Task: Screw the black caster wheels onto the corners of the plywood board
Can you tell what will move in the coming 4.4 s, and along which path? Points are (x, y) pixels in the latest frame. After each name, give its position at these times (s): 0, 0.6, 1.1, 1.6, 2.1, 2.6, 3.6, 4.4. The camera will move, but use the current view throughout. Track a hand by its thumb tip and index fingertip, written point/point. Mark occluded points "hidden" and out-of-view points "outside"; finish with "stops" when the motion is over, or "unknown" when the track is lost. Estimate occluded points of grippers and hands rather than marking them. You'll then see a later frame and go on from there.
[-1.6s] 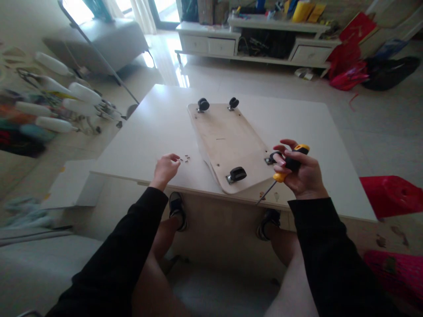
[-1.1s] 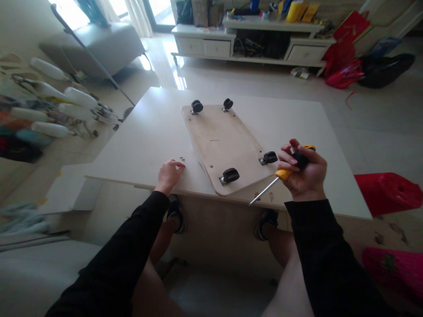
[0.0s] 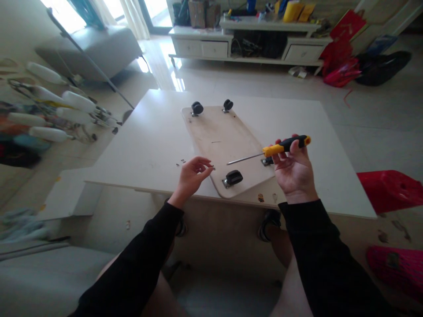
yellow and black screwdriver: (274, 150) (263, 151) (261, 152) (259, 151) (266, 146) (273, 150) (277, 166) (268, 166)
small metal screw: (213, 167) (219, 167) (219, 169) (216, 168) (224, 168) (229, 169) (241, 185) (238, 185)
left hand: (214, 168)/(210, 164) (219, 170)/(216, 165) (218, 170)/(216, 165) (216, 170)/(215, 165) (216, 174)/(215, 172) (228, 187)/(224, 171) (231, 182)/(233, 170) (230, 179)/(232, 170)
right hand: (293, 141)/(295, 137) (277, 143)/(283, 138) (273, 144)/(283, 140) (282, 142)/(281, 136) (289, 132)/(295, 131) (303, 139)/(317, 125) (298, 154)/(305, 147) (284, 154)/(293, 144)

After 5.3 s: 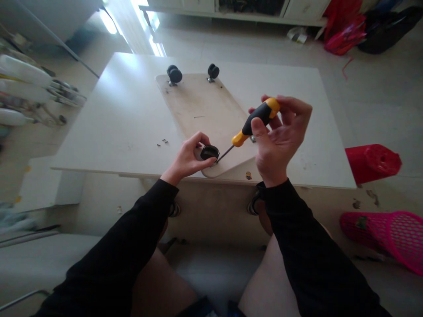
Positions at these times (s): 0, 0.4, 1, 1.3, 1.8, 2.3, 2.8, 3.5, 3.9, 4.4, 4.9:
yellow and black screwdriver: (241, 137) (234, 138) (235, 138) (234, 140) (231, 139) (226, 140) (224, 141) (223, 140) (226, 142) stops
right hand: (255, 117)/(272, 103) (250, 127)/(265, 104) (256, 127)/(267, 98) (242, 129)/(262, 99) (252, 129)/(263, 98) (240, 131)/(252, 103) (236, 132)/(247, 103) (231, 129)/(243, 101) (222, 137)/(250, 104) (236, 130)/(249, 105) (239, 132)/(254, 101)

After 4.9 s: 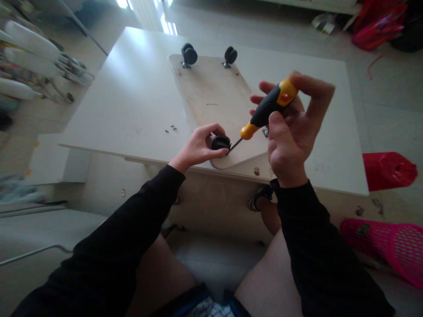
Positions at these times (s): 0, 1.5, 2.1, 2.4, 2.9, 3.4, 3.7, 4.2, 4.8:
yellow and black screwdriver: (251, 129) (294, 115) (295, 115) (298, 114) (293, 112) (274, 114) (270, 114) (269, 115) (279, 118)
small metal screw: hidden (169, 130) (169, 136) (174, 139) (187, 125) (209, 132) (212, 130) (213, 132) (222, 134)
left hand: (228, 151)/(224, 139) (169, 130)/(169, 128) (169, 142)/(172, 142) (174, 144)/(175, 144) (189, 126)/(184, 127) (208, 130)/(203, 128) (210, 132)/(205, 130) (211, 136)/(206, 134) (224, 139)/(219, 138)
right hand: (267, 119)/(290, 83) (326, 98)/(360, 89) (330, 95)/(364, 91) (334, 97)/(366, 93) (332, 98)/(345, 100) (307, 97)/(325, 101) (301, 98)/(319, 102) (300, 99)/(315, 101) (315, 93)/(328, 108)

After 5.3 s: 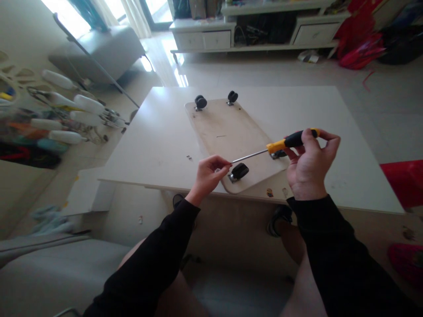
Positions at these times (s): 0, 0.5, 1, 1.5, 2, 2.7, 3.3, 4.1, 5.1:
yellow and black screwdriver: (278, 146) (278, 146) (275, 143) (281, 143) (291, 138) (294, 141) (282, 151) (293, 155) (287, 155)
black caster wheel: (239, 172) (239, 172) (239, 172) (239, 172) (239, 171) (237, 169) (231, 170) (227, 172) (227, 172)
small metal screw: (231, 163) (231, 163) (229, 161) (229, 158) (245, 150) (251, 155) (253, 174) (283, 181) (278, 183)
left hand: (233, 167)/(230, 166) (234, 166)/(230, 166) (229, 164)/(225, 163) (229, 165)/(224, 156) (235, 181)/(242, 164) (237, 180)/(245, 161) (233, 178)/(232, 163) (227, 177)/(229, 167) (227, 178)/(226, 166)
right hand: (306, 127)/(316, 134) (310, 127)/(322, 135) (310, 126)/(316, 130) (317, 126)/(327, 132) (326, 127)/(345, 127) (329, 127)/(347, 128) (311, 131)/(319, 126) (323, 139)/(302, 126) (298, 140)/(304, 124)

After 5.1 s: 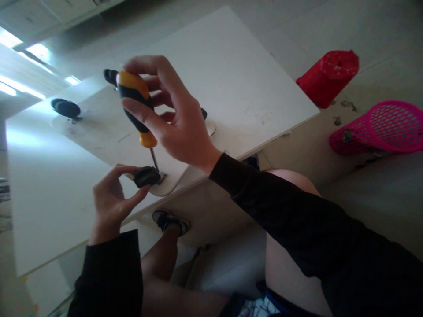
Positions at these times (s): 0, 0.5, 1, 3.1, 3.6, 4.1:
yellow and black screwdriver: (146, 133) (147, 135) (147, 134) (140, 138) (137, 140) (133, 143)
right hand: (124, 107)/(126, 75) (132, 104)/(126, 73) (134, 98)/(103, 59) (108, 101)/(95, 81) (97, 107)/(84, 69) (82, 127)/(46, 90)

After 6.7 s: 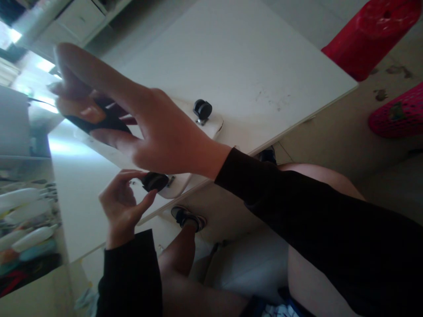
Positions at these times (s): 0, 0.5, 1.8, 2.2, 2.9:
yellow and black screwdriver: (119, 123) (122, 130) (144, 112) (143, 113) (150, 112)
right hand: (98, 133)/(54, 95) (90, 136)/(65, 84) (143, 76)/(148, 42) (141, 79)/(144, 43) (145, 80)/(147, 39)

